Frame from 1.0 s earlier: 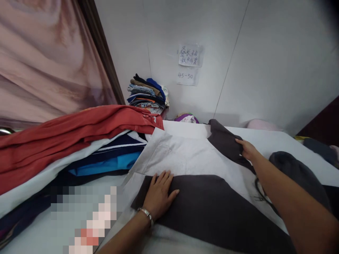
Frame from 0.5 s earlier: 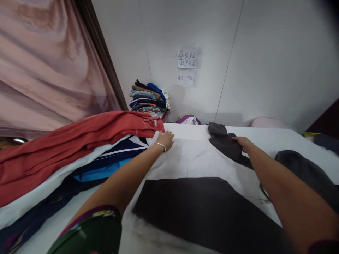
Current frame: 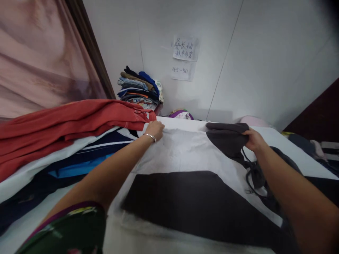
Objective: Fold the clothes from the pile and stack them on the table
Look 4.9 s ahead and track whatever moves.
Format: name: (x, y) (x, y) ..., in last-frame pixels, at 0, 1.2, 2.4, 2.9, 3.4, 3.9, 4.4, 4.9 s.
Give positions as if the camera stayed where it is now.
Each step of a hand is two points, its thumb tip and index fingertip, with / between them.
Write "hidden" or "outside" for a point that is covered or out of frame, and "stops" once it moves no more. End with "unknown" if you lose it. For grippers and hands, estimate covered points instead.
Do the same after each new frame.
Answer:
gray and white hoodie: (204, 183) (219, 185) (208, 185) (213, 192) (217, 193) (229, 207) (219, 204) (204, 184)
left hand: (160, 132)/(161, 132) (147, 153)/(148, 146) (159, 167)/(159, 161) (217, 173)/(226, 162) (231, 183)/(233, 183) (218, 226)/(222, 233) outside/(194, 247) (162, 146)/(159, 146)
right hand: (242, 135)/(240, 128) (258, 190)/(255, 181) (262, 186)/(255, 178) (245, 208)/(229, 205) (245, 215)/(229, 201) (247, 200)/(238, 177) (253, 169)/(248, 170) (246, 164)/(243, 164)

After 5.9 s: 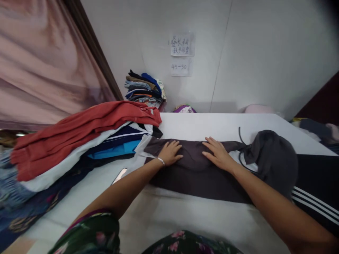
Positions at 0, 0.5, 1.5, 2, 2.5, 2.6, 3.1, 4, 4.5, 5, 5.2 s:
gray and white hoodie: (206, 168) (207, 169) (189, 165) (195, 165) (198, 164) (199, 166) (202, 166) (195, 166) (202, 171) (205, 167) (205, 168)
left hand: (180, 153)/(181, 145) (176, 151)/(172, 143) (157, 156)/(159, 153) (173, 169)/(175, 159) (174, 169)/(174, 157) (174, 169)/(174, 157) (175, 169)/(174, 157) (183, 162)/(179, 151) (243, 164)/(243, 154) (195, 163)/(194, 152) (190, 163)/(189, 153)
right hand: (206, 152)/(204, 144) (205, 156)/(204, 150) (208, 162)/(206, 153) (290, 153)/(293, 151) unknown

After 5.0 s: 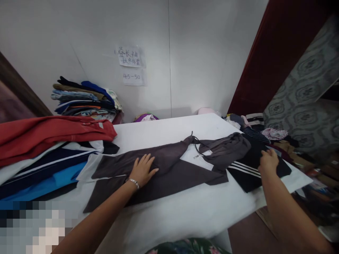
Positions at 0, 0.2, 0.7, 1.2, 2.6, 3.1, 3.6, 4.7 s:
gray and white hoodie: (168, 169) (168, 170) (167, 171) (161, 172) (162, 170) (162, 169) (163, 170) (157, 174)
right hand: (259, 145)/(259, 144) (224, 139)/(223, 134) (199, 134)/(200, 130) (208, 126)/(208, 121) (244, 149)/(246, 148) (241, 144)/(241, 145) (239, 139)/(239, 136) (160, 175)/(154, 167)

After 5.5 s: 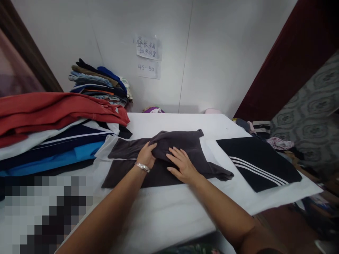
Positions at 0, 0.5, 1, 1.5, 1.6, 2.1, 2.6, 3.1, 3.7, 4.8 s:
gray and white hoodie: (164, 159) (164, 161) (160, 161) (159, 160) (159, 160) (158, 160) (158, 160) (159, 161) (160, 162) (195, 171)
left hand: (158, 144)/(157, 142) (155, 147)/(155, 145) (155, 147)/(154, 146) (153, 144)/(154, 141) (152, 143)/(153, 140) (152, 144)/(152, 141) (152, 147)/(152, 142) (151, 152)/(153, 143) (150, 153)/(152, 152) (174, 169)/(177, 159)
right hand: (169, 169)/(166, 156) (170, 174)/(166, 161) (238, 172)/(235, 166) (221, 177)/(220, 165) (220, 176)/(219, 162) (219, 172)/(213, 166) (216, 172)/(213, 162) (218, 176)/(210, 162) (193, 155)/(193, 149) unknown

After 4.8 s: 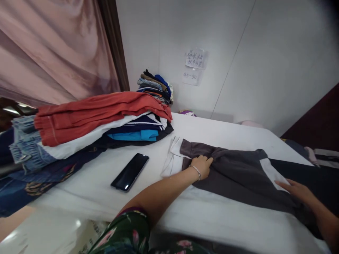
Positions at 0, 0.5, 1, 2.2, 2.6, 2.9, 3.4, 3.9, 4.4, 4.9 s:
gray and white hoodie: (230, 176) (227, 173) (223, 171) (222, 169) (220, 168) (217, 166) (214, 169) (219, 172) (227, 172) (235, 176)
left hand: (209, 168)/(212, 160) (183, 140)/(180, 137) (180, 145)/(173, 141) (223, 144)/(220, 149) (230, 152)/(226, 146) (228, 161)/(223, 153) (230, 162)/(224, 154) (231, 162)/(225, 156) (215, 159)/(210, 152) (179, 161)/(173, 166)

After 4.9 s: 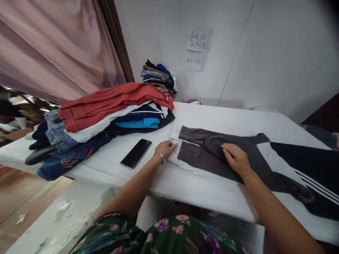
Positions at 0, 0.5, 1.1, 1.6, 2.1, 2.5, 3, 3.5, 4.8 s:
gray and white hoodie: (229, 157) (227, 155) (223, 154) (224, 155) (222, 154) (223, 154) (226, 156) (225, 155) (226, 158)
left hand: (177, 145)/(172, 150) (174, 145)/(169, 149) (170, 144)/(166, 147) (171, 145)/(168, 147) (174, 148)/(168, 153) (171, 147)/(168, 151) (170, 145)/(167, 147) (182, 152)/(178, 154) (199, 149)/(193, 139)
right hand: (225, 151)/(221, 147) (202, 164)/(198, 159) (196, 170)/(190, 159) (196, 169)/(191, 158) (197, 169)/(191, 157) (196, 175)/(190, 158) unknown

